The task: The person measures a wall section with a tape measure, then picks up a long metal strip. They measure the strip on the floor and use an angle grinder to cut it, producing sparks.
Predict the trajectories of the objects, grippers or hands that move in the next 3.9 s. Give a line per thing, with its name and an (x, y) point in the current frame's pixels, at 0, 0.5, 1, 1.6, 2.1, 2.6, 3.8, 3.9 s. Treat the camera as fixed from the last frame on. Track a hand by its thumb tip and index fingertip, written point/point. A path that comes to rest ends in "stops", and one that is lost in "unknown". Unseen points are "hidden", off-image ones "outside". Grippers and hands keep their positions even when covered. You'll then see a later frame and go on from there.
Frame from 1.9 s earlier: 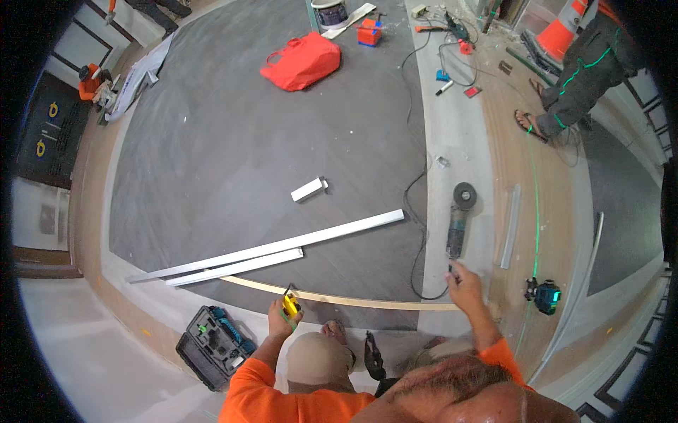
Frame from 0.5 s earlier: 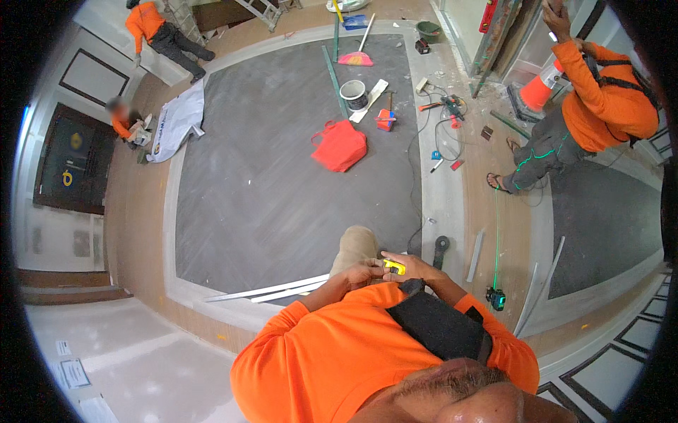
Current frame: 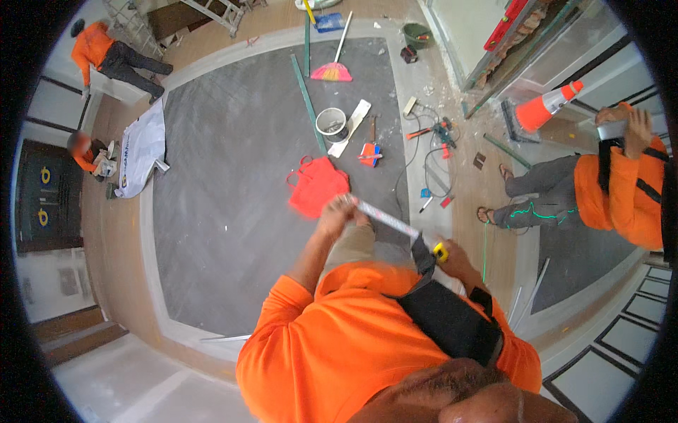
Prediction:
yellow tape measure: (440, 252) (466, 143) (493, 84) (511, 38) (481, 7) outside outside outside
left hand: (352, 201)/(353, 206) (286, 37)/(294, 40) (411, 5)/(415, 9) outside outside outside outside outside
right hand: (433, 261)/(438, 238) (459, 169)/(464, 158) (483, 98)/(493, 93) (520, 104)/(535, 108) (492, 100)/(498, 117) (458, 53)/(464, 65) (447, 8)/(444, 15) (444, 5)/(443, 12)

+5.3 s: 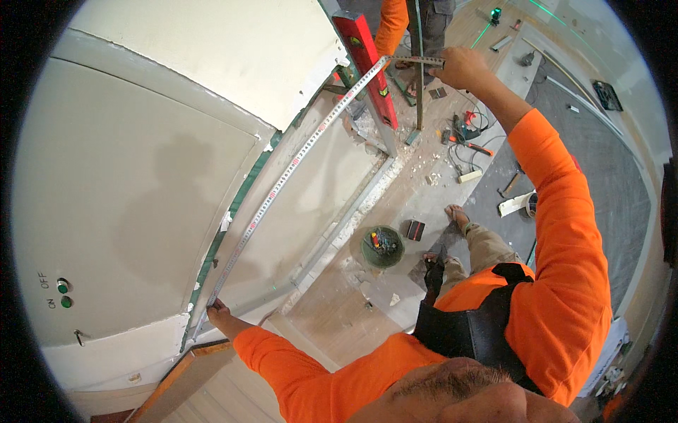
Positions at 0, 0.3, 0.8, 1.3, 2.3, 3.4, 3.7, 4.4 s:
yellow tape measure: (445, 66) (452, 65) (446, 71) (442, 79) (440, 79) (449, 87) (482, 118) (531, 193)
left hand: (205, 298)/(206, 291) (203, 303)/(204, 295) (201, 306)/(203, 298) (203, 305)/(206, 298) (203, 304)/(206, 298) (210, 302)/(211, 295) (225, 309)/(227, 304) (337, 300)/(341, 296)
right hand: (439, 70)/(453, 62) (443, 70)/(456, 63) (436, 77)/(449, 70) (433, 86)/(448, 80) (433, 86)/(445, 80) (439, 93)/(453, 89) (471, 122)/(485, 119) (524, 199)/(529, 190)

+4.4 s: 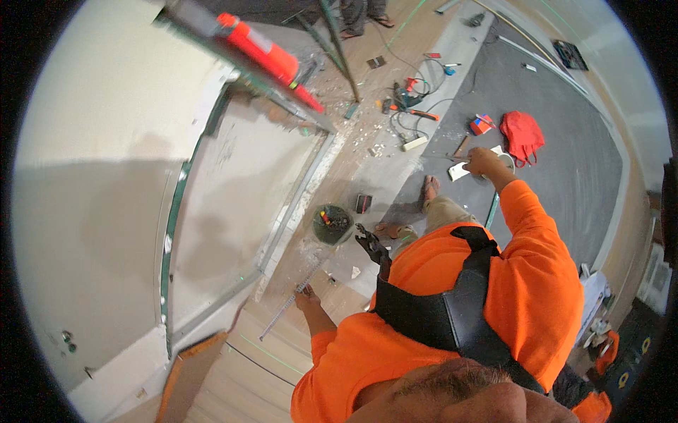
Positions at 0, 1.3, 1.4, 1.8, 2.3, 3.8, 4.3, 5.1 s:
yellow tape measure: (471, 160) (536, 128) (539, 110) (557, 116) (569, 91) hidden hidden hidden
left hand: (292, 287)/(295, 282) (503, 88)/(500, 96) (504, 79)/(501, 84) (514, 38)/(509, 42) (497, 13)/(490, 16) (553, 5)/(553, 10) (553, 11)/(552, 14) (550, 11)/(549, 14)
right hand: (463, 167)/(469, 156) (519, 134)/(518, 130) (530, 116)/(529, 115) (552, 111)/(549, 117) (564, 85)/(561, 91) (564, 21)/(558, 23) outside outside

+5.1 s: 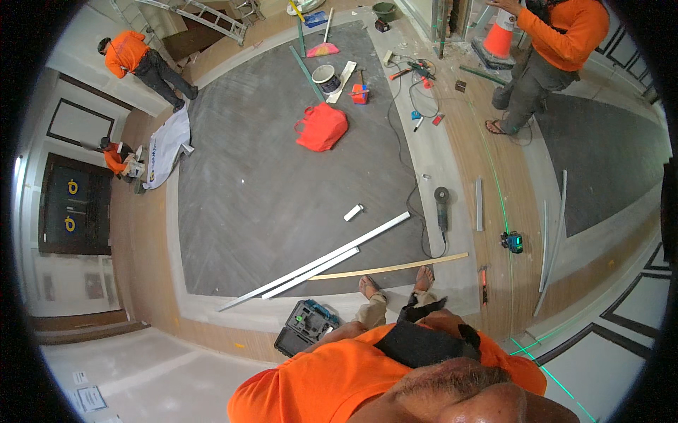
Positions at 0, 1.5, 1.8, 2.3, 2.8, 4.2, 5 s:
long silver metal strip: (323, 259) (341, 248) (338, 250) (345, 247) (348, 256) (337, 242) (342, 243)
left hand: (367, 321)/(365, 320) (343, 255)/(335, 239) (338, 258)/(335, 247) (337, 256)/(335, 248) (347, 263)/(343, 256) (341, 244)/(337, 237) (329, 247)/(329, 243)
right hand: (431, 339)/(435, 336) (416, 252)/(409, 241) (410, 241)/(407, 231) (404, 230)/(399, 216) (414, 235)/(414, 226) (415, 243)/(416, 231) (417, 213)/(419, 221)

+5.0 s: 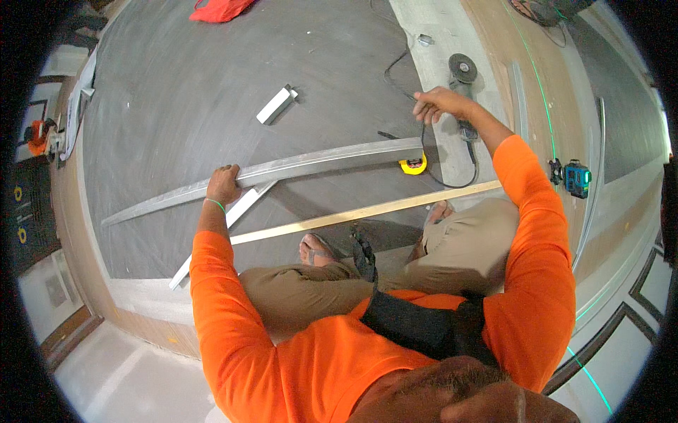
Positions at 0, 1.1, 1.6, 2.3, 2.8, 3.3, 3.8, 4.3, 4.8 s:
long silver metal strip: (265, 171) (275, 172) (279, 183) (292, 147) (338, 123) (400, 127) (389, 133) (361, 146) (387, 146)
corded angle grinder: (463, 93) (462, 94) (463, 79) (459, 78) (450, 80) (422, 70) (429, 77) stops
left hand: (238, 183)/(236, 174) (260, 186)/(251, 171) (268, 197)/(260, 178) (279, 168)/(260, 149) (338, 142)/(316, 123) (416, 139)/(397, 117) (440, 139)/(439, 114) (324, 170)/(323, 147) (378, 160)/(375, 141)
right hand: (415, 96)/(418, 116) (452, 116)/(469, 107) (460, 103)/(474, 88) (448, 101)/(456, 100) (437, 104)/(446, 93) (417, 97)/(436, 83) (449, 132)/(447, 123) (499, 113)/(490, 118) (408, 181)/(413, 151)

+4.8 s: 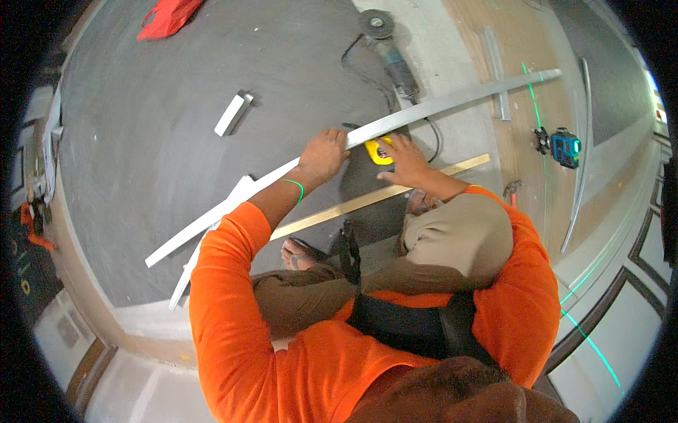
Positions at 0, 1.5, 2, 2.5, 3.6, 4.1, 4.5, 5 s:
yellow tape measure: (380, 150) (306, 190) (320, 190) (334, 185) (313, 186) (304, 185) (276, 189) (269, 191)
long silver metal strip: (355, 137) (373, 132) (381, 129) (383, 127) (347, 140) (335, 142) (354, 132) (337, 124)
left hand: (347, 154)/(342, 135) (329, 166)/(330, 173) (347, 166)/(343, 175) (358, 160)/(354, 169) (340, 160)/(329, 169) (326, 157)/(316, 169) (300, 165)/(292, 171) (277, 164)/(266, 152)
right hand: (382, 170)/(384, 138) (502, 93)/(494, 92) (488, 96)/(480, 100) (485, 92)/(479, 98) (513, 85)/(508, 93) (363, 154)/(349, 133) (380, 129)/(371, 121) (474, 81)/(464, 67)

